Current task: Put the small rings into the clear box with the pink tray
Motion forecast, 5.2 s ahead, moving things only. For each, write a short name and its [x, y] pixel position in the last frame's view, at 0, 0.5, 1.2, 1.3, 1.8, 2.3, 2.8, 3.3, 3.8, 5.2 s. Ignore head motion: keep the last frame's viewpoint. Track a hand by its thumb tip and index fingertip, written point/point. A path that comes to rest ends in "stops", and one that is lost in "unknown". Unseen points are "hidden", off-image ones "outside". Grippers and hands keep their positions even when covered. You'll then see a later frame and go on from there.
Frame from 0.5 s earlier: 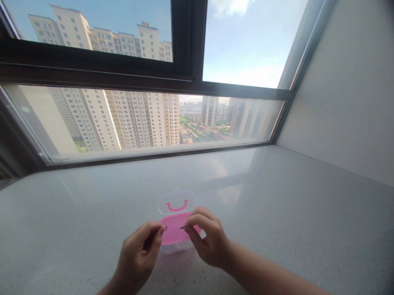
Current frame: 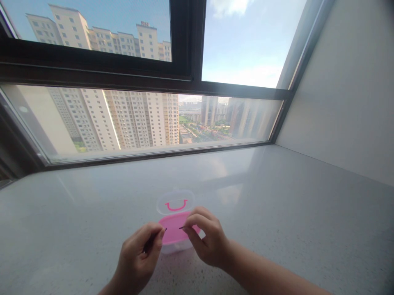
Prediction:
small black ring: [165, 229] [170, 233] [174, 241] [174, 241] [174, 241] [174, 241] [175, 241] [175, 241] hidden hidden
small black ring: [182, 228] [180, 230] [177, 240] [176, 239] [177, 238] [176, 240] [176, 240] [176, 241] hidden hidden
left hand: [163, 233]/[165, 238] [165, 237]/[169, 236] [169, 245]/[174, 246] [169, 246]/[174, 247] [171, 247]/[174, 248] [171, 247]/[175, 248] [174, 247]/[176, 247] [171, 247]/[175, 248] [171, 247]/[175, 249] [168, 247]/[176, 244]
right hand: [188, 228]/[186, 233] [187, 232]/[185, 235] [182, 246]/[179, 250] [183, 244]/[180, 248] [183, 239]/[180, 243] [183, 243]/[178, 247] [183, 242]/[178, 247] [183, 243]/[176, 245] [184, 245]/[170, 242] [181, 250]/[179, 252]

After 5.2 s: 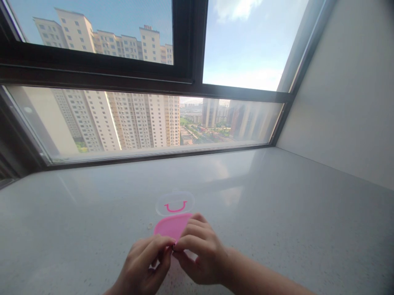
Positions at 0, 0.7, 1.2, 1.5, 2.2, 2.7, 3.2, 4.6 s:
small black ring: hidden [181, 239] [190, 224] [187, 235] [182, 234] [185, 232] stops
small black ring: hidden [181, 237] [190, 222] [187, 233] [183, 230] [186, 227] [186, 230] [185, 231]
left hand: [167, 248]/[175, 245] [167, 244]/[172, 240] [153, 223]/[154, 223] [153, 223]/[154, 223] [155, 224]/[156, 226] [156, 225]/[156, 228] [155, 226]/[156, 228] [151, 225]/[155, 231]
right hand: [180, 252]/[178, 254] [187, 239]/[186, 245] [193, 227]/[195, 230] [193, 239]/[190, 236] [187, 235]/[187, 236] [194, 230]/[192, 229] [193, 234]/[191, 230] [196, 236]/[192, 235]

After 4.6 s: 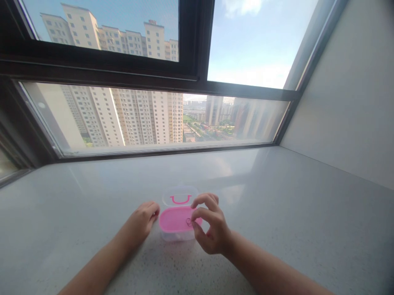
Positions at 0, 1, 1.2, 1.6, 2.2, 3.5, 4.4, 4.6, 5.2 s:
small pale yellow ring: [155, 216] hidden hidden hidden [179, 229] [194, 202] [193, 205] stops
small orange-yellow ring: hidden hidden hidden hidden [177, 229] [159, 209] [162, 208] stops
left hand: [155, 215]/[159, 221] [178, 236]/[185, 233] [177, 232]/[182, 231] [178, 232]/[184, 232] [176, 234]/[179, 236] [157, 210]/[157, 208] [161, 214]/[162, 210] [161, 214]/[164, 208] [162, 214]/[164, 213]
right hand: [198, 225]/[194, 224] [182, 247]/[180, 234] [182, 239]/[178, 234] [182, 238]/[179, 238] [185, 232]/[180, 234] [197, 204]/[195, 209] [196, 208]/[194, 213] stops

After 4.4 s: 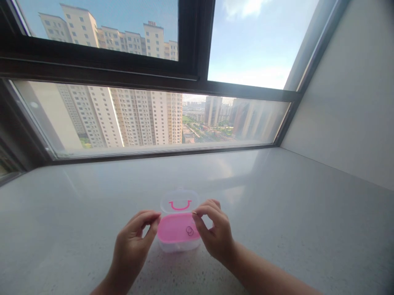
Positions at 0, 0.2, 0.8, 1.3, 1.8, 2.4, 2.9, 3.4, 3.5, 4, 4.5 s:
small pale yellow ring: [194, 213] [194, 214] [193, 214] [193, 214] [193, 214] [193, 213] [193, 214] [192, 218] [192, 218] [191, 217] [190, 221]
left hand: [158, 222]/[160, 218] [159, 222]/[162, 215] [159, 222]/[162, 221] [159, 221]/[160, 223] stops
right hand: [197, 215]/[195, 221] [197, 216]/[194, 222] [196, 216]/[194, 221] [196, 216]/[194, 221] [195, 216]/[193, 221] [195, 216]/[193, 222] [195, 216]/[193, 222] [195, 220]/[193, 226] [195, 219]/[193, 225] [194, 220]/[193, 227] [194, 223]/[192, 229]

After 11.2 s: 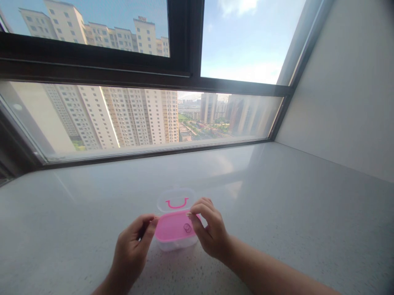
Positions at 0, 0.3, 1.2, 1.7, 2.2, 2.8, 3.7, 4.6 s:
left hand: [159, 221]/[160, 219] [159, 221]/[160, 219] [156, 221]/[162, 223] [156, 222]/[161, 229] [155, 222]/[161, 226] [154, 224]/[160, 226] [158, 225]/[159, 223] [156, 224]/[156, 224]

